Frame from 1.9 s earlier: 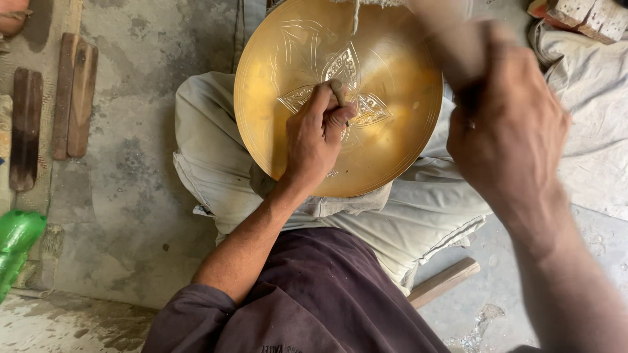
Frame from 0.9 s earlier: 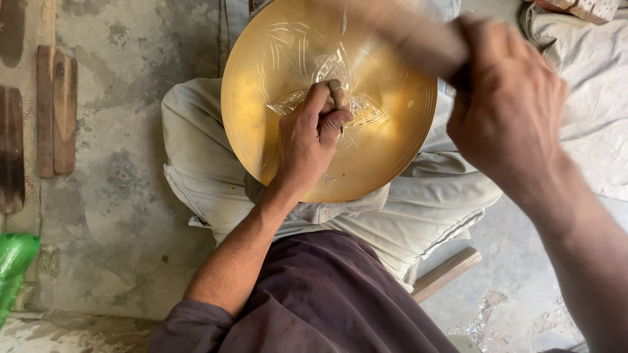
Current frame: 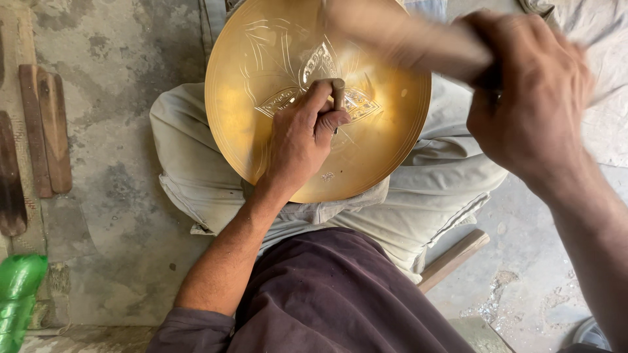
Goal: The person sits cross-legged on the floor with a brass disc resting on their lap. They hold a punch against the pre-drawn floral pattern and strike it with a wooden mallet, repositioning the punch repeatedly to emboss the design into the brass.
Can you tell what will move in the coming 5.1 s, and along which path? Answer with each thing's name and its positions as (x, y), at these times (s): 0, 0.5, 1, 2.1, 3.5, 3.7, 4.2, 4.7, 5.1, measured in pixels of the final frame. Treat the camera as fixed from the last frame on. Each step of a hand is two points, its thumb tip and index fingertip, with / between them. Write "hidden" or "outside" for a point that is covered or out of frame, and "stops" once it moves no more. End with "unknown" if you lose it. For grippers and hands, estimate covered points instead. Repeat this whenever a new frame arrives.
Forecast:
small metal engraving punch: (339, 97) (347, 100) (348, 103) (348, 111) (348, 127) (348, 126) (350, 130) stops
flat wooden mallet stick: (446, 51) (465, 58) (469, 75) (501, 85) (460, 134) (474, 130) (491, 119) (495, 122) (466, 142)
left hand: (352, 112)/(339, 87) (355, 116)/(349, 89) (357, 119)/(353, 92) (351, 127)/(349, 104) (350, 144)/(344, 124) (351, 144)/(345, 125) (352, 149)/(347, 127) stops
right hand: (486, 72)/(479, 28) (495, 83)/(488, 37) (492, 103)/(490, 61) (471, 111)/(489, 81) (472, 137)/(476, 116) (463, 143)/(484, 118) (462, 141)/(487, 118) (461, 151)/(483, 128) (468, 153)/(479, 128)

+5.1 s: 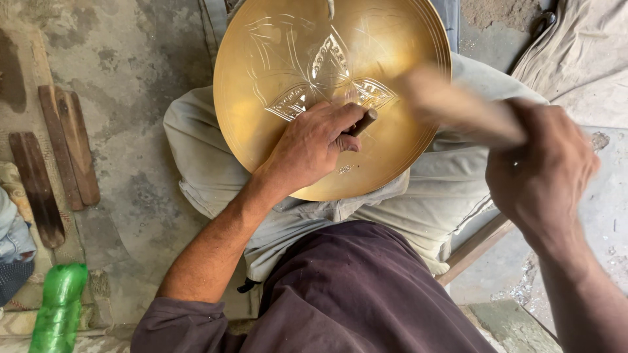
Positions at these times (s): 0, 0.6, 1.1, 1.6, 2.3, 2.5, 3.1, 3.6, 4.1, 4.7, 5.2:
small metal engraving punch: (361, 125) (360, 126) (295, 94) (325, 78) (328, 75) (325, 76) (319, 82) (315, 88) (313, 91) (310, 97) (309, 98)
flat wooden mallet stick: (491, 123) (481, 132) (539, 130) (541, 72) outside outside outside outside outside outside outside
left hand: (365, 144)/(359, 121) (364, 145)/(357, 125) (313, 99)/(299, 74) (336, 95)/(321, 57) (340, 92)/(325, 65) (338, 91)/(323, 65) (335, 93)/(317, 70) (332, 96)/(312, 77) (332, 98)/(312, 90) (329, 101)/(309, 100) (329, 104)/(308, 93)
right hand: (493, 133)/(505, 107) (499, 141)/(511, 106) (493, 172)/(520, 149) (509, 120)/(538, 91) (487, 28)/outside (499, 18)/outside (464, 13)/outside (472, 2)/outside outside outside outside

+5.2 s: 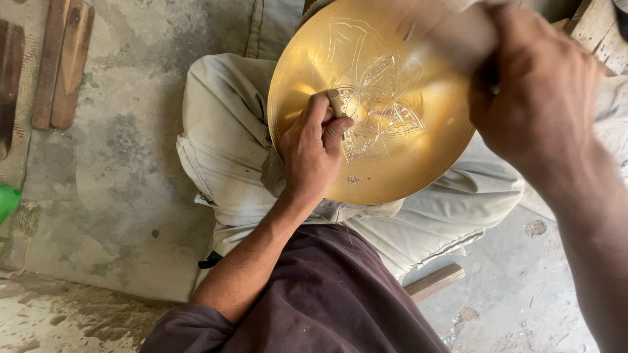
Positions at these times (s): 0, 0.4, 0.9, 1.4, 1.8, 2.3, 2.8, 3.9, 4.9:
small metal engraving punch: (337, 105) (336, 110) (337, 115) (337, 116) (334, 114) (334, 119) (335, 122) (337, 131) (340, 137)
flat wooden mallet stick: (469, 44) (464, 49) (469, 52) (462, 66) (483, 37) (480, 40) (465, 48) (460, 52) (449, 89)
left hand: (352, 116)/(338, 100) (352, 120)/(337, 110) (355, 123)/(340, 117) (350, 122)/(337, 119) (350, 122)/(336, 122) (351, 126)/(336, 126) (354, 129)/(337, 130) (356, 138)/(338, 136) (360, 146)/(344, 145)
right hand: (488, 67)/(501, 16) (495, 69)/(486, 25) (496, 58)/(475, 37) (486, 61)/(477, 42) (507, 77)/(495, 28) (497, 65)/(475, 26) (495, 59)/(470, 55) (491, 67)/(467, 62) (499, 79)/(475, 73)

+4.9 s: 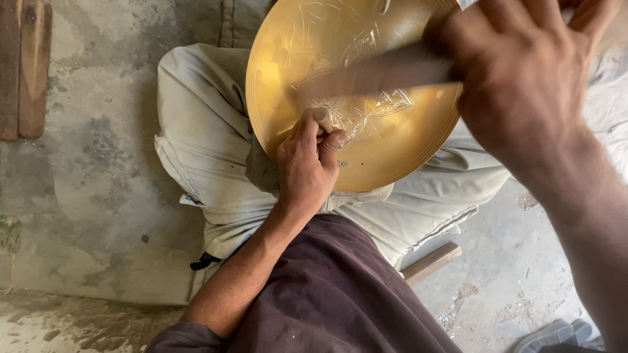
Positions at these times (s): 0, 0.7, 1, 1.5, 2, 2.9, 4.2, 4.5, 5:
small metal engraving punch: (326, 124) (235, 135) (313, 99) (379, 92) (373, 100) (373, 99) (366, 106) stops
flat wooden mallet stick: (432, 64) (506, 155) (485, 197) (550, 118) (435, 116) (448, 108) (429, 116) (430, 115) (421, 114)
left hand: (347, 131)/(330, 131) (258, 136)/(243, 128) (330, 112)/(318, 85) (382, 112)/(379, 88) (376, 117)/(377, 100) (374, 117)/(376, 93) (368, 120)/(372, 99) (365, 119)/(369, 100) (364, 124)/(358, 108)
right hand: (482, 49)/(458, 44) (465, 184)/(480, 175) (449, 213)/(462, 213) (471, 150)/(506, 141) (441, 131)/(465, 121) (444, 129)/(473, 113) (440, 139)/(461, 123) (440, 133)/(460, 119) (427, 134)/(454, 118)

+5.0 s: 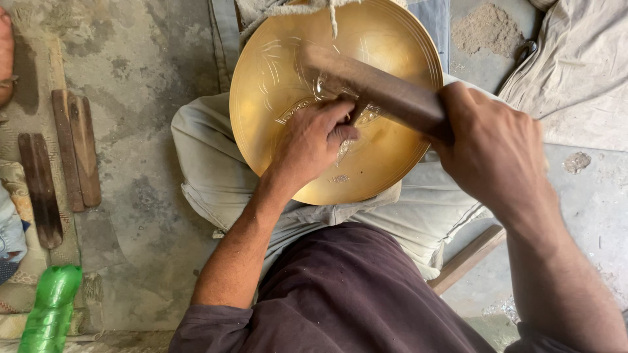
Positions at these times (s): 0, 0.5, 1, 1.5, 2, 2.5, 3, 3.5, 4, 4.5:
small metal engraving punch: (356, 112) (348, 116) (303, 112) (312, 116) (313, 115) (318, 120) (321, 123) (319, 120) (319, 119) (325, 123)
flat wooden mallet stick: (417, 106) (414, 102) (479, 69) (405, 57) (410, 43) (410, 51) (403, 61) (389, 69) (388, 68) (402, 74)
left hand: (362, 130)/(353, 116) (355, 131)/(344, 114) (322, 110)/(309, 104) (329, 114)/(318, 118) (329, 114)/(322, 115) (332, 118)/(323, 117) (337, 123)/(326, 123) (336, 122)/(325, 125) (338, 124)/(327, 128) (341, 126)/(327, 121)
right hand: (428, 124)/(452, 102) (433, 118)/(453, 100) (434, 109)/(476, 66) (408, 49)/(399, 37) (407, 26)/(393, 15) (411, 35)/(398, 20) (429, 36)/(385, 14) (419, 45)/(416, 47) (420, 58)/(406, 44) (426, 55)/(411, 40)

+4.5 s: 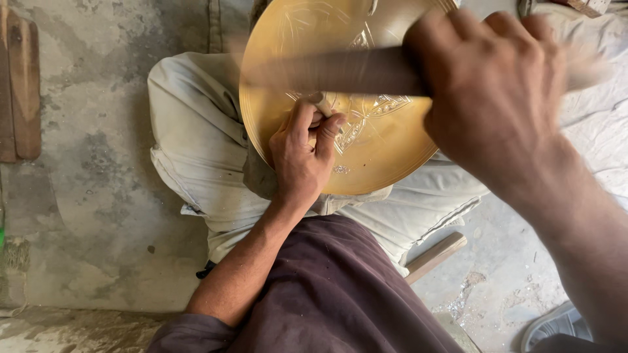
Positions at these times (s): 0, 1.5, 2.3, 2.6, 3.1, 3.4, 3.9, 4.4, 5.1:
small metal engraving punch: (325, 108) (319, 110) (362, 113) (381, 116) (370, 116) (336, 88) (357, 103) (353, 111) (351, 108)
flat wooden mallet stick: (417, 71) (471, 79) (459, 117) (495, 132) (441, 137) (477, 146) (495, 114) (419, 113) (454, 88)
left hand: (341, 114)/(327, 106) (341, 113)/(326, 112) (368, 121)/(362, 108) (371, 129)/(389, 101) (368, 124)/(379, 101) (348, 109)/(339, 86) (356, 127)/(364, 90) (354, 129)/(355, 103) (353, 127)/(354, 98)
right hand: (445, 56)/(435, 38) (509, 113)/(514, 66) (490, 135)/(498, 107) (455, 161)/(489, 150) (445, 171)/(465, 151) (429, 173)/(455, 166) (448, 136)/(477, 125) (437, 137)/(454, 107) (436, 124)/(458, 98)

